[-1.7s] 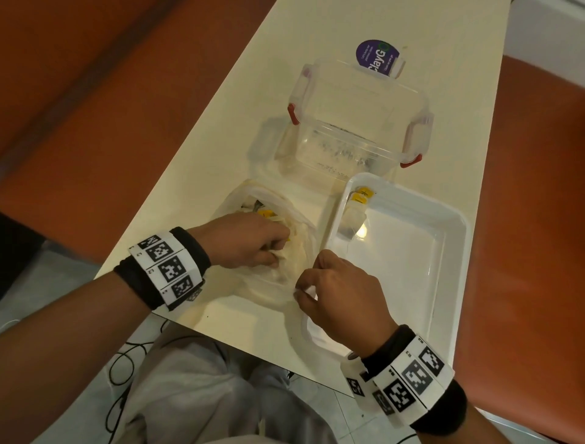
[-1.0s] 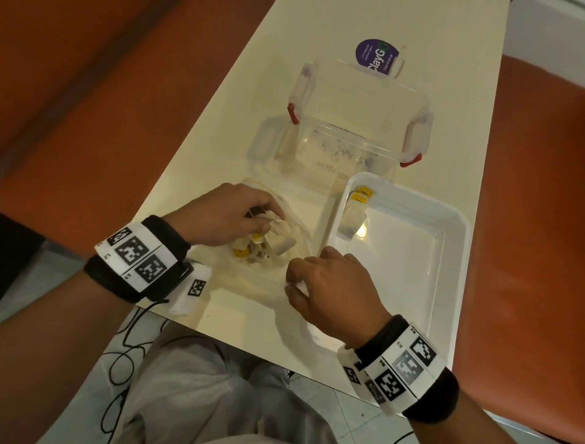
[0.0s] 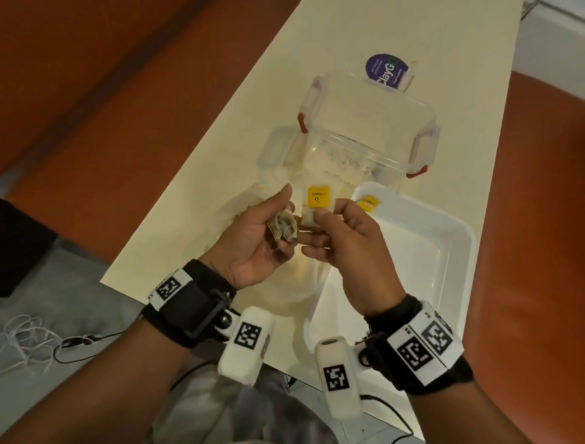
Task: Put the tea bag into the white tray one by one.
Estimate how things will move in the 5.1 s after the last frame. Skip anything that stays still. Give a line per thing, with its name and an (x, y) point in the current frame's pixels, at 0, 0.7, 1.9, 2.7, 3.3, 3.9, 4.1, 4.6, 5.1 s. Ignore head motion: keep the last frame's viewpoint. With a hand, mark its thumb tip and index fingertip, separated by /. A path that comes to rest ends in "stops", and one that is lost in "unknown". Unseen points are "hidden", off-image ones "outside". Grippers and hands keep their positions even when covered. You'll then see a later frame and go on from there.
tea bag with yellow tag: (316, 203) (337, 214) (352, 239) hidden hidden hidden (358, 233) stops
tea bag with yellow tag: (284, 225) (310, 255) (283, 271) (316, 235) (337, 259) (361, 242) (386, 224) (345, 258) (348, 249)
left hand: (290, 186)/(294, 210) (337, 215)/(320, 225) (302, 231)/(302, 239) (314, 205)/(318, 219) (342, 230)/(355, 249) (364, 254)/(360, 239) (338, 246)/(338, 239) (308, 242)/(310, 246) (312, 240)/(317, 245)
right hand: (319, 210)/(311, 212) (342, 223)/(335, 219) (354, 239)/(367, 231) (330, 237)/(332, 237) (358, 251)/(352, 245) (372, 237)/(379, 239) (395, 219)/(403, 224) (353, 255)/(359, 252) (358, 246)/(366, 241)

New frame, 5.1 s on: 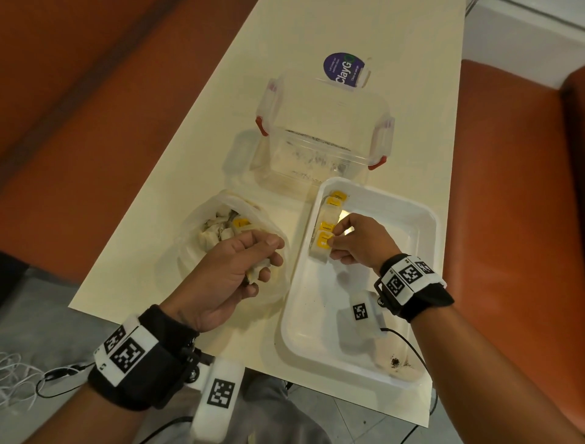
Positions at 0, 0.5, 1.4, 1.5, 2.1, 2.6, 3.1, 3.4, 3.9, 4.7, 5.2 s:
tea bag with yellow tag: (257, 270) (265, 258) (301, 229) (309, 224) (323, 235) (328, 249) (317, 256) (318, 253) stops
left hand: (275, 239)/(283, 243) (275, 233)/(291, 228) (300, 220)/(299, 209) (297, 214)/(291, 206) (331, 246)/(335, 239) (303, 243)/(300, 234) (254, 271)/(254, 271) (253, 272)/(252, 270) (227, 289)/(249, 283) (245, 265)/(241, 243) (240, 256)/(252, 240)
right hand: (330, 241)/(337, 234) (327, 244)/(343, 236) (301, 237)/(310, 241) (314, 236)/(319, 234) (333, 223)/(334, 224) (331, 242)/(336, 242) (325, 251)/(328, 247) (326, 246)/(334, 243) (306, 252)/(311, 243) (254, 300)/(264, 308) (251, 304)/(263, 310)

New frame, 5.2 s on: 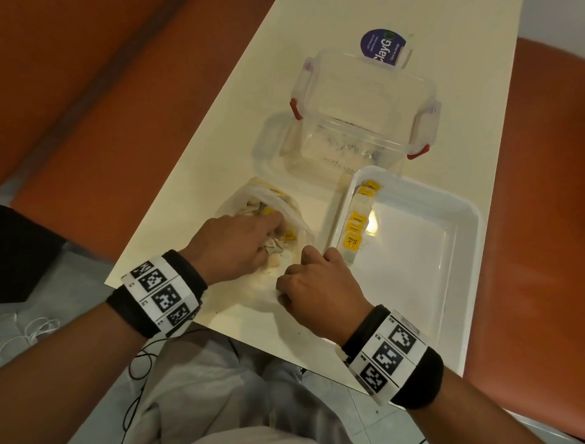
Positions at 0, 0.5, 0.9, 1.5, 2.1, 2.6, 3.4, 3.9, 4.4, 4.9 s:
tea bag with yellow tag: hidden hidden (268, 250) (283, 246) (312, 253) (331, 240) (360, 236) (344, 265) (343, 263) (343, 255)
left hand: (269, 244)/(281, 229) (271, 254)/(280, 238) (272, 233)/(276, 229) (276, 232)/(285, 215) (282, 204)/(292, 227) (327, 234)/(317, 237) (354, 253)/(356, 244) (309, 243)/(307, 246) stops
right hand: (278, 294)/(290, 300) (282, 295)/(292, 302) (277, 287)/(285, 289) (295, 236)/(296, 234) (328, 240)/(317, 244) (340, 245)/(343, 221) (370, 230)/(373, 231) (350, 264)/(352, 261) (351, 259)/(351, 258) (355, 249)/(355, 245)

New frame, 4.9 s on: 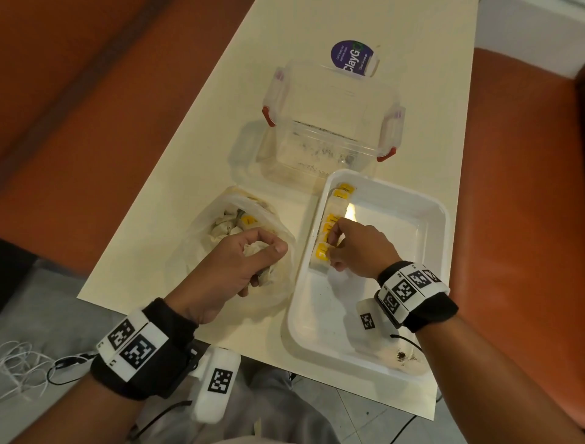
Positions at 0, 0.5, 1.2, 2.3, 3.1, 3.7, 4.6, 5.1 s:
tea bag with yellow tag: hidden (285, 249) (317, 242) (351, 238) (324, 276) (322, 271) stops
white tea bag: hidden hidden hidden hidden hidden hidden (276, 251) (300, 245)
tea bag with yellow tag: hidden hidden hidden hidden hidden hidden (260, 273) (285, 272)
left hand: (284, 243)/(281, 250) (284, 238)/(293, 237) (311, 240)/(319, 232) (341, 243)/(339, 241) (319, 279)/(317, 253) (291, 264)/(289, 252) (281, 231)/(301, 240) (295, 222)/(319, 240)
right hand: (332, 250)/(332, 246) (327, 267)/(338, 258) (323, 242)/(335, 229) (350, 231)/(352, 235) (326, 269)/(334, 266) (326, 264)/(332, 262) (321, 251)/(334, 253) (290, 258)/(301, 240)

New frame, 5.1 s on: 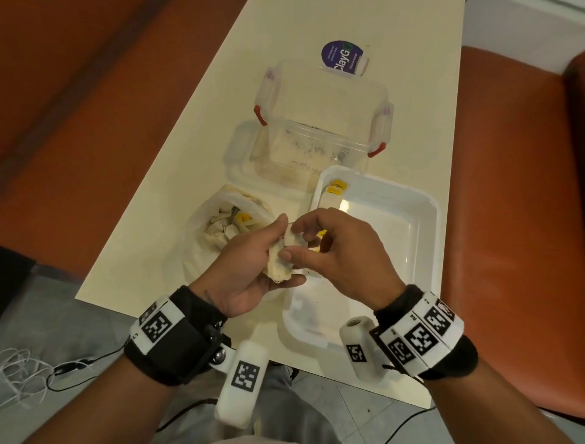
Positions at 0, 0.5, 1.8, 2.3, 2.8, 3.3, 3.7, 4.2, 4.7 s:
white tea bag: (292, 238) (307, 234) (318, 248) (325, 254) (308, 286) (312, 268) (313, 268) (312, 279) hidden
tea bag with yellow tag: (279, 265) (288, 258) hidden hidden hidden hidden (275, 251) (292, 249) (322, 243)
white tea bag: hidden hidden hidden hidden hidden hidden (260, 263) (281, 258) (293, 275)
left hand: (287, 216)/(311, 233) (294, 232)/(314, 223) (316, 243)/(306, 247) (325, 265)/(323, 263) (287, 251)/(281, 251) (286, 245)/(283, 244) (273, 250)/(290, 231) (292, 237)/(309, 228) (323, 246)/(323, 249)
right hand: (282, 251)/(293, 234) (319, 221)/(314, 229) (332, 220)/(323, 226) (327, 248)/(323, 246) (313, 282)/(311, 278) (318, 258)/(318, 256) (312, 255)/(321, 252) (302, 259)/(302, 244) (333, 231)/(332, 232)

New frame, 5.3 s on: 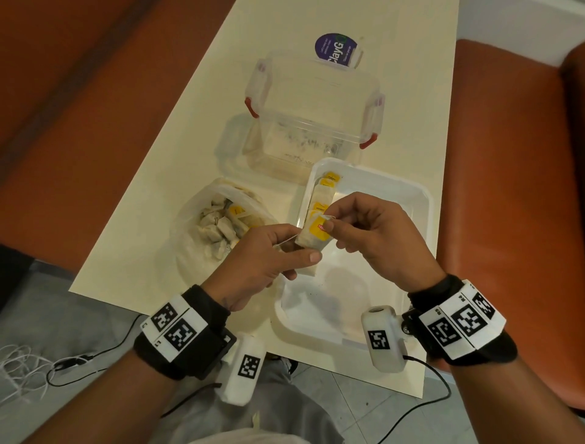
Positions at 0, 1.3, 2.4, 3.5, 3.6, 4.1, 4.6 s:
tea bag with yellow tag: (315, 233) (302, 270) stops
white tea bag: hidden hidden (273, 247) (305, 229) (306, 236) (309, 252) (296, 298)
left hand: (317, 250)/(317, 242) (260, 223)/(268, 235) (271, 243)/(288, 218) (309, 243)/(302, 238) (310, 250)/(301, 246) (311, 263)/(309, 257) (255, 246)/(253, 251)
right hand: (325, 223)/(327, 221) (306, 257)/(311, 257) (279, 257)/(286, 236) (312, 234)/(308, 231) (304, 232)/(307, 236) (311, 241)/(310, 240) (303, 291)/(298, 285)

